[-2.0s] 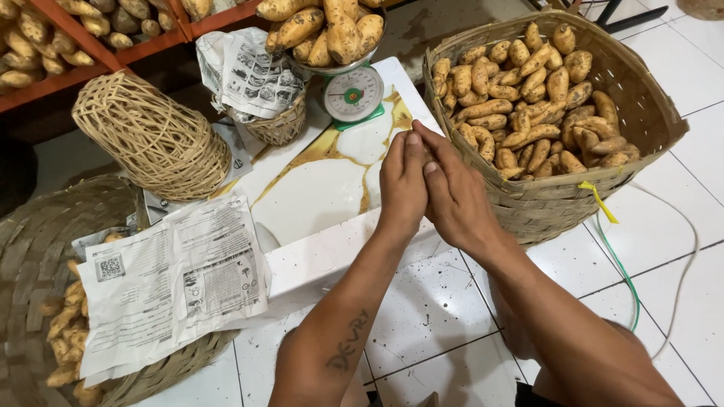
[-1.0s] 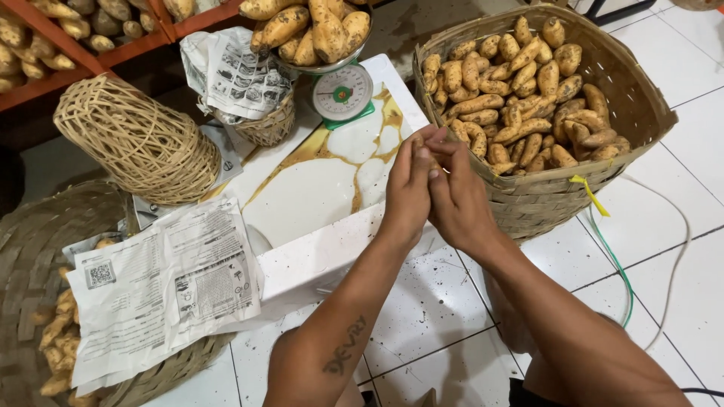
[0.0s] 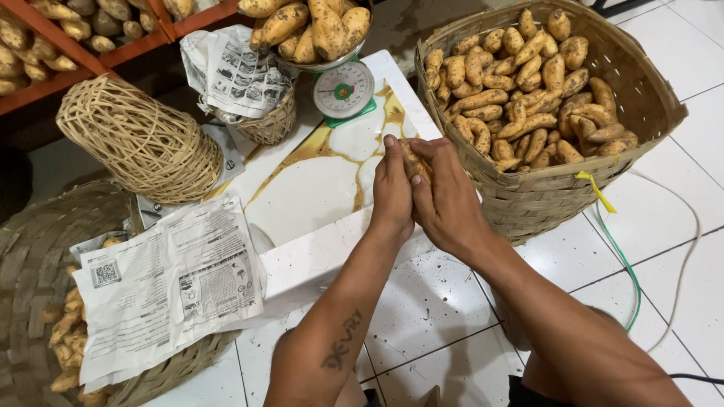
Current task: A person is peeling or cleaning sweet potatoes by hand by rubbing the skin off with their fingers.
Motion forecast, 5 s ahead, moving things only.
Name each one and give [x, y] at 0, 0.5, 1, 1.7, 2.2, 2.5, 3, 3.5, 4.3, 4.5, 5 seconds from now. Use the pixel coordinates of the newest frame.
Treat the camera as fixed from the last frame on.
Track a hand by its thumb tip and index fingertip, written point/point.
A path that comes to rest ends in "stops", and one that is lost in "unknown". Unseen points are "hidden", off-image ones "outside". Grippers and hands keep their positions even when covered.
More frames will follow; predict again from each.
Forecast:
sweet potato: [415, 167] [406, 162] [444, 165] [402, 158] [389, 145] [439, 186] [388, 157] [389, 154] [383, 156] [411, 160] [433, 146]
left hand: [388, 144]/[418, 145] [378, 128]/[410, 125] [389, 130]/[407, 115] [393, 136]/[411, 140] [380, 130]/[395, 140] [423, 148]/[434, 161] [380, 130]/[400, 143] [363, 135]/[379, 141] [371, 139]/[380, 143] [399, 146]/[409, 147] [439, 161]/[415, 123]
right hand: [418, 173]/[410, 143] [406, 178]/[403, 133] [456, 135]/[434, 149] [407, 176]/[404, 127] [386, 193]/[388, 138] [444, 131]/[433, 92] [390, 183]/[384, 133] [397, 170]/[393, 127] [392, 180]/[393, 134] [415, 162]/[412, 122] [445, 147]/[438, 112]

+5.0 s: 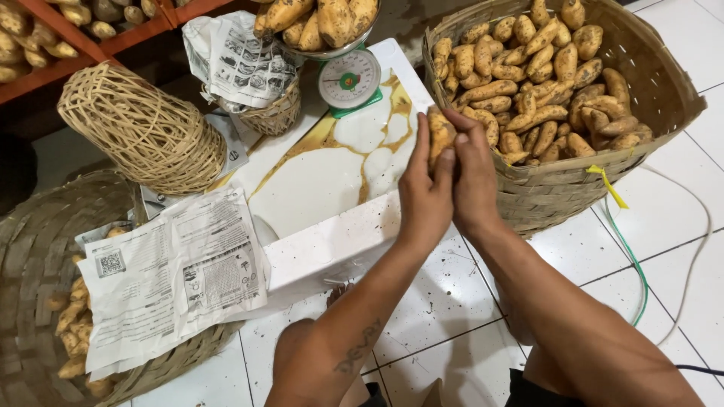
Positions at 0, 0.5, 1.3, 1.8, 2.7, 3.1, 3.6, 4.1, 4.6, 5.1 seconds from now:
sweet potato: [441, 138] [458, 136] [409, 165] [474, 123] [403, 171] [420, 145] [465, 118] [430, 132] [434, 161] [423, 158]
left hand: [447, 153]/[422, 114] [464, 157]/[441, 113] [368, 125]/[378, 98] [492, 178]/[477, 127] [366, 118]/[383, 92] [407, 126]/[404, 97] [503, 183]/[465, 132] [430, 139]/[408, 105] [438, 142]/[405, 89] [411, 119]/[426, 114]
right hand: [454, 139]/[447, 102] [460, 127]/[456, 98] [413, 173]/[409, 148] [489, 119]/[486, 99] [411, 171]/[400, 136] [424, 157]/[424, 121] [478, 119]/[476, 101] [440, 149]/[440, 119] [461, 136]/[432, 139] [422, 160]/[420, 148]

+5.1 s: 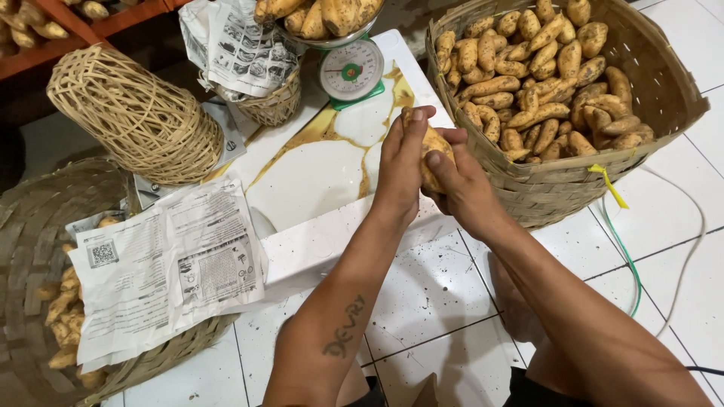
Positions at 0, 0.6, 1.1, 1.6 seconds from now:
sweet potato: [431, 151] [416, 158] [420, 124] [388, 108]
left hand: [421, 111]/[434, 107] [392, 115]/[411, 122] [413, 115]/[411, 108] [388, 111]/[391, 95]
right hand: [431, 154]/[428, 141] [421, 194]/[418, 148] [423, 162]/[432, 110] [415, 170]/[408, 127]

